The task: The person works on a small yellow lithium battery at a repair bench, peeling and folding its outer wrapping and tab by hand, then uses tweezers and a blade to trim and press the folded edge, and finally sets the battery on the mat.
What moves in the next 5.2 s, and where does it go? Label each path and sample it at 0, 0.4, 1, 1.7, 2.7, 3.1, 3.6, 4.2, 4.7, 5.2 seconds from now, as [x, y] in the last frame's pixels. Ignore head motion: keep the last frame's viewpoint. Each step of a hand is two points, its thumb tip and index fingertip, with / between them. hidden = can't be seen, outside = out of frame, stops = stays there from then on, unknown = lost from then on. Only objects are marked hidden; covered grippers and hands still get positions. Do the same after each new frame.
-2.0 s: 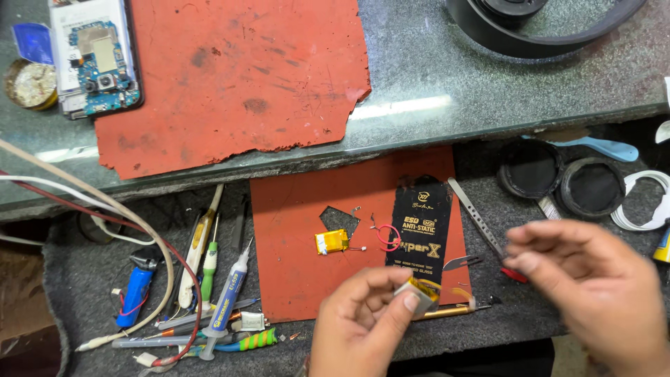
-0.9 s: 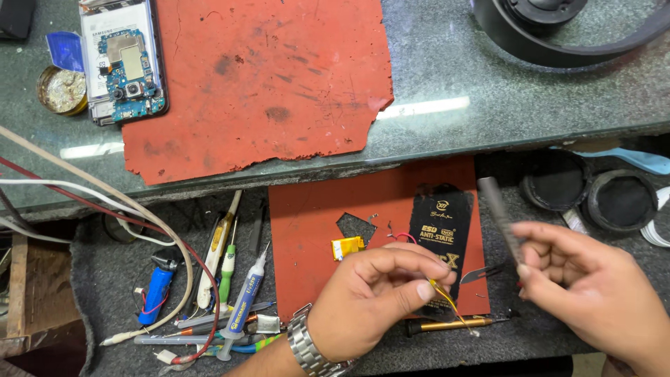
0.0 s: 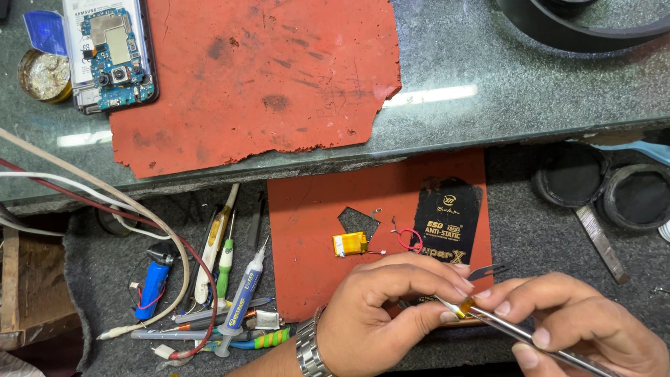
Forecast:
silver lithium battery with yellow tape and leads: [454, 307] [456, 309] [465, 306] [456, 300] [453, 282] [452, 282] [456, 285] [453, 287] stops
steel tweezers: [539, 342] [527, 344] [495, 344] [488, 327] [581, 253] stops
scalpel blade: [486, 271] [486, 271] [486, 271] [486, 271] [479, 282] [493, 294] [473, 302] [468, 304] stops
left hand: [448, 313]/[458, 299] [448, 313]/[459, 304] [452, 316]/[458, 308] [441, 304]/[448, 295] [442, 295]/[449, 283] [445, 297]/[451, 281] [444, 302]/[455, 283] [443, 302]/[452, 292] stops
right hand: [517, 345]/[537, 335] [512, 351]/[534, 340] [512, 359]/[501, 326] [491, 341]/[498, 321] [491, 296]/[495, 273] [511, 307]/[506, 289] [489, 316]/[484, 297] [482, 315]/[481, 298] [475, 312]/[479, 297] [470, 308]/[486, 299]

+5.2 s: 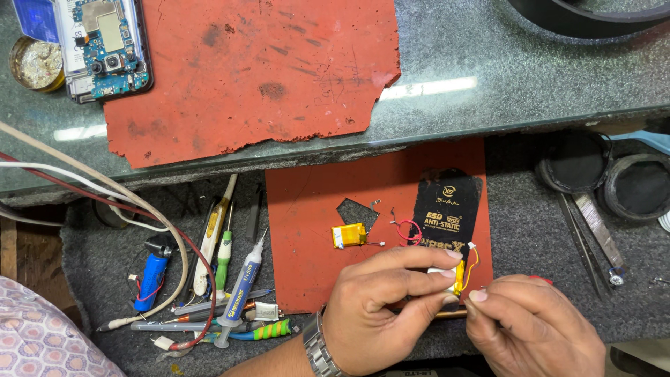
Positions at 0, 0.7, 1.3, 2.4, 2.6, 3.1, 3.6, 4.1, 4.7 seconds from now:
silver lithium battery with yellow tape and leads: [449, 280] [449, 281] [450, 283] [461, 266] [461, 267] [451, 277] [428, 259] [438, 292] [451, 319]
strip of amber tape: hidden hidden hidden hidden hidden [470, 294] [460, 293] [481, 287] [582, 238]
left hand: [439, 293]/[448, 285] [439, 299]/[447, 270] [441, 297]/[452, 268] [453, 307]/[468, 282] [451, 309]/[467, 282] [447, 288]/[442, 269] [423, 256]/[422, 246] [428, 278]/[440, 272] [442, 308]/[452, 300]
right hand: [469, 300]/[485, 290] [493, 320]/[490, 306] [462, 303]/[488, 296] [468, 303]/[515, 285] [467, 305]/[509, 292] [463, 311]/[523, 330] [463, 316]/[526, 338] [501, 292]/[563, 310] [580, 238]/[599, 231]

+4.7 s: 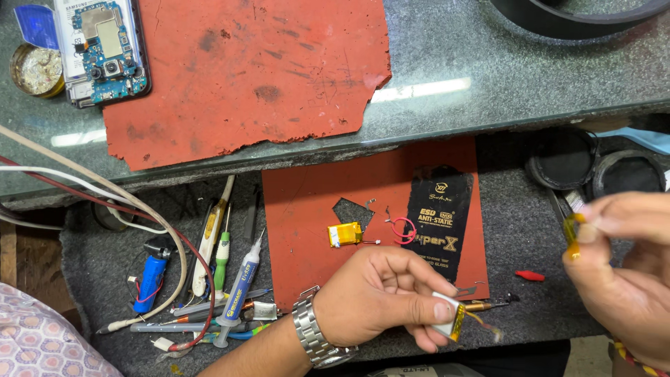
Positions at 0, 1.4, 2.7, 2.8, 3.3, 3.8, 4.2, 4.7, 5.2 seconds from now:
silver lithium battery with yellow tape and leads: [448, 316] [447, 282] [444, 288] [444, 288] [439, 267] [442, 274] [441, 276] [440, 279] [441, 284]
left hand: [439, 305]/[449, 297] [443, 297]/[442, 285] [444, 309]/[441, 301] [445, 309]/[440, 302] [429, 288]/[436, 277] [430, 282]/[443, 266] [428, 283]/[443, 264] [426, 287]/[443, 266] [429, 285]/[443, 273]
right hand: [572, 234]/[590, 226] [454, 284]/[508, 299] [461, 299]/[467, 279] [459, 293]/[466, 279] [448, 291]/[460, 263] [449, 281]/[457, 263] [464, 299]/[470, 280] [454, 283]/[460, 268] [453, 272]/[460, 264]

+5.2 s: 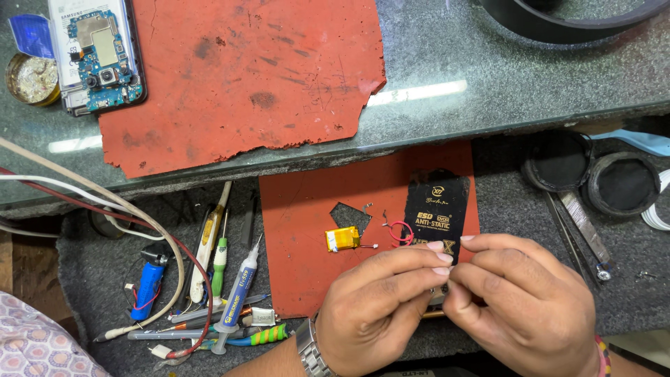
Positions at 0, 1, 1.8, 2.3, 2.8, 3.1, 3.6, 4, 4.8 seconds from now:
silver lithium battery with yellow tape and leads: [440, 287] [446, 270] [425, 267] [424, 265] [420, 261] [415, 265] [410, 261] [407, 266] [424, 267]
left hand: [427, 289]/[441, 276] [423, 288]/[446, 283] [430, 277]/[434, 255] [427, 272]/[428, 257] [427, 269]/[424, 255] [423, 268]/[423, 262] [422, 265]/[421, 258] [423, 268]/[423, 262] [420, 261]/[425, 247]
right hand: [452, 275]/[458, 267] [452, 284]/[441, 261] [450, 274]/[444, 268] [455, 263]/[450, 270] [442, 270]/[440, 265] [441, 276]/[435, 273] [435, 275]/[431, 271] [435, 275]/[430, 278] [439, 263]/[438, 270]

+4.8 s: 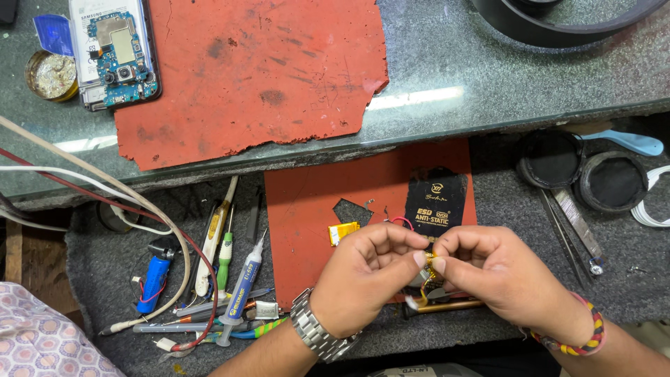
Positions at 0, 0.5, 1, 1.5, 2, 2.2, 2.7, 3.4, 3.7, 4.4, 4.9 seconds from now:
silver lithium battery with yellow tape and leads: [423, 267] [426, 277] [417, 271] [415, 266] [417, 266] [414, 263] [413, 261] [415, 257] [416, 256] [415, 252] [391, 233]
steel tweezers: [564, 237] [564, 237] [564, 237] [561, 232] [610, 289] [513, 308] [470, 310] [476, 306] [476, 307] [501, 303] [580, 259]
left hand: [419, 259]/[424, 247] [428, 288]/[431, 259] [426, 282]/[431, 251] [422, 278]/[427, 248] [424, 278]/[428, 247] [424, 275]/[424, 245] [423, 269]/[424, 241] [424, 270]/[425, 241] [423, 268]/[426, 241] [421, 258]/[425, 231] [394, 242]/[388, 200]
right hand: [438, 263]/[436, 270] [448, 265]/[445, 271] [452, 275]/[454, 258] [550, 259]/[570, 222] [600, 287]/[621, 266] [507, 323]/[554, 327] [457, 321]/[483, 327] [462, 312]/[486, 319] [459, 308]/[485, 319] [484, 301]/[501, 301] [553, 241]/[576, 230]

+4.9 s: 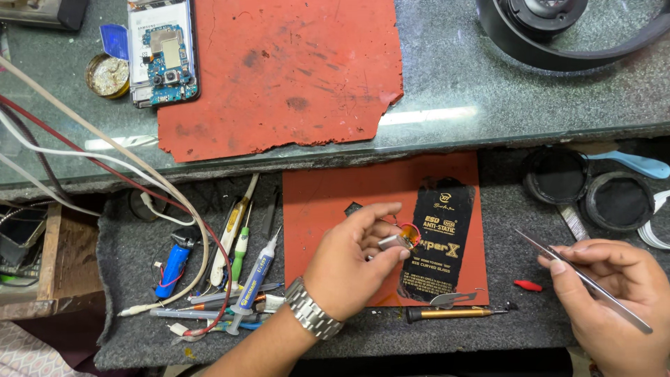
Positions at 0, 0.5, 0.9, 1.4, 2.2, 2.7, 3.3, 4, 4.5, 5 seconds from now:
silver lithium battery with yellow tape and leads: [398, 242] [434, 235] [436, 227] [439, 215] [439, 215] [438, 214] [435, 216] [384, 186] [368, 178] [372, 200]
yellow wrapped lithium battery: [353, 233] [353, 233] [353, 233] [353, 233] [353, 233] [353, 233] [359, 236] [365, 238] [447, 173] [444, 73]
steel tweezers: [588, 282] [578, 274] [579, 255] [558, 219] [594, 241] [570, 276] [545, 269] [393, 221] [414, 194] [439, 162]
left hand: [401, 253]/[397, 211] [434, 246]/[445, 198] [464, 239]/[463, 218] [387, 236]/[383, 204] [339, 275]/[341, 259] [425, 245]/[450, 212] [430, 236]/[436, 223] [380, 207]/[384, 184] [368, 198]/[368, 179] [375, 223]/[373, 211]
right hand: [562, 263]/[585, 253] [554, 263]/[563, 260] [563, 241]/[582, 244] [559, 207]/[562, 204] [599, 237]/[615, 219] [577, 268]/[565, 250] [545, 271]/[523, 259] [380, 267]/[374, 233] [443, 190]/[453, 161] [434, 213]/[432, 188]

